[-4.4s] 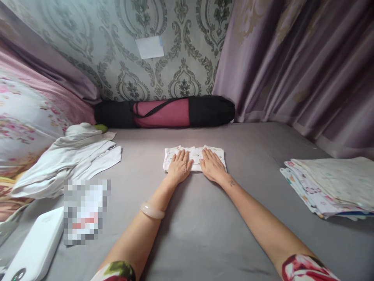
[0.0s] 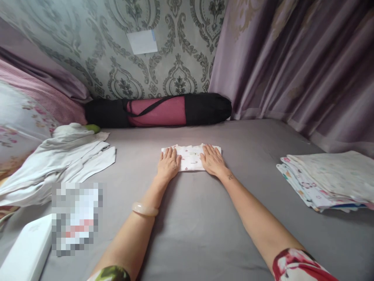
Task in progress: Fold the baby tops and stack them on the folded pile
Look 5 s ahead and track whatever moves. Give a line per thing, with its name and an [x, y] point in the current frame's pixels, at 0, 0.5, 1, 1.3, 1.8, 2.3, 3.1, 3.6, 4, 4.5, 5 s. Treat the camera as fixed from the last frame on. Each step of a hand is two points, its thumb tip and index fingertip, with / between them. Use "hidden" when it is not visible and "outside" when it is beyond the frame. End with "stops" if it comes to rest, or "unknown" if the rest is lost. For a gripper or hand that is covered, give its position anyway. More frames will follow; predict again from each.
white baby top with small printed pattern: [191, 158] [191, 158] [191, 158] [193, 158] [196, 155] [202, 189] [198, 193] stops
left hand: [179, 157]/[175, 149] [175, 155]/[170, 148] [171, 151]/[171, 147] [171, 151]/[170, 149] [168, 149]/[164, 147] [162, 191]/[168, 186] [185, 193]/[194, 180] [198, 190]/[196, 176] [195, 189]/[195, 176] [196, 190]/[195, 177] [198, 192]/[194, 178]
right hand: [202, 155]/[204, 146] [208, 152]/[211, 145] [211, 150]/[211, 144] [211, 151]/[210, 147] [220, 146]/[219, 142] [241, 185]/[232, 182] [207, 197]/[203, 178] [201, 194]/[197, 177] [201, 192]/[197, 176] [200, 193]/[195, 177] [203, 192]/[200, 176]

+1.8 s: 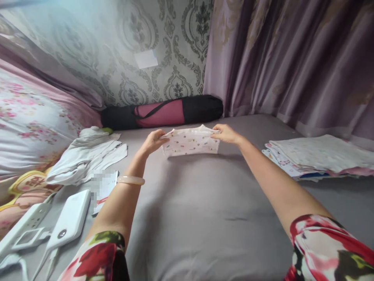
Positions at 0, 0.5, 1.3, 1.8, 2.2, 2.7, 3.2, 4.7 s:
white baby top with small printed pattern: [191, 141] [196, 167] [195, 173] stops
left hand: [169, 139]/[166, 138] [166, 168]/[170, 166] [183, 171]/[190, 162] [194, 171]/[193, 162] [192, 169]/[192, 161] [192, 171]/[192, 162] [194, 172]/[192, 163] [182, 166]/[178, 158]
right hand: [211, 136]/[211, 133] [227, 164]/[221, 162] [201, 173]/[198, 161] [197, 173]/[194, 162] [197, 171]/[194, 161] [195, 172]/[192, 162] [199, 172]/[197, 161] [210, 164]/[210, 154]

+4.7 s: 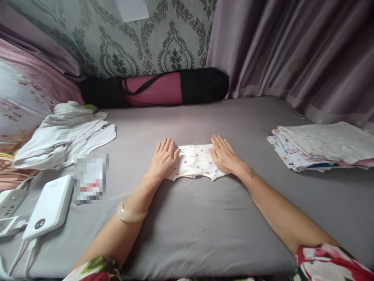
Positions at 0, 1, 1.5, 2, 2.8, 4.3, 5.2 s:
left hand: [179, 152]/[174, 142] [192, 159]/[187, 149] [157, 138]/[168, 138] [147, 139]/[162, 136] [142, 140]/[158, 135] [197, 165]/[194, 151] [181, 154]/[174, 146]
right hand: [210, 151]/[211, 140] [202, 157]/[202, 145] [189, 157]/[189, 146] [179, 157]/[180, 146] [161, 162]/[163, 148] [201, 160]/[202, 147] [220, 150]/[217, 142]

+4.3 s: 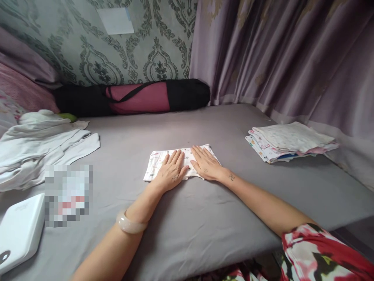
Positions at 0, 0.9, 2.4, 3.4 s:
white baby top with small printed pattern: [185, 163] [187, 163] [231, 143] [308, 129]
left hand: [188, 167]/[184, 154] [172, 157]/[164, 150] [213, 127]/[203, 120] [288, 129]/[281, 122]
right hand: [192, 162]/[192, 150] [208, 151]/[205, 144] [257, 143]/[255, 140] [338, 121]/[337, 114]

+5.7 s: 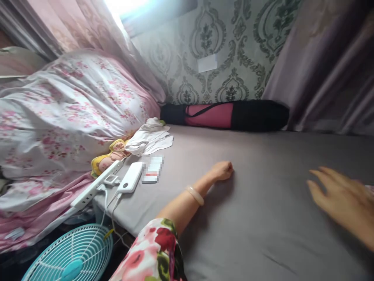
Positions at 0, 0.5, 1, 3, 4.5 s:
plain white long-sleeved baby top: [150, 140] [150, 140] [152, 140] [214, 164] [248, 177]
left hand: [230, 171]/[232, 171] [191, 152]/[193, 154] [138, 144]/[139, 142] [258, 157]/[252, 166] [237, 159]/[240, 162]

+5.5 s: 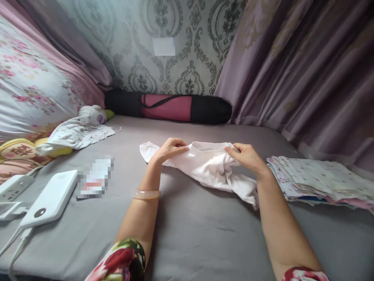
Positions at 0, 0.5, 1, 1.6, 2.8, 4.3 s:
plain white long-sleeved baby top: [203, 165] [201, 160] [197, 135] [195, 141] [210, 127] [203, 234]
left hand: [189, 148]/[187, 151] [183, 132]/[178, 132] [164, 84]/[158, 93] [161, 83]/[160, 90] [172, 76]/[170, 84] [155, 126]/[154, 129]
right hand: [224, 148]/[233, 156] [232, 143]/[227, 141] [247, 88]/[246, 89] [248, 110]/[241, 114] [264, 90]/[256, 95] [264, 139]/[255, 141]

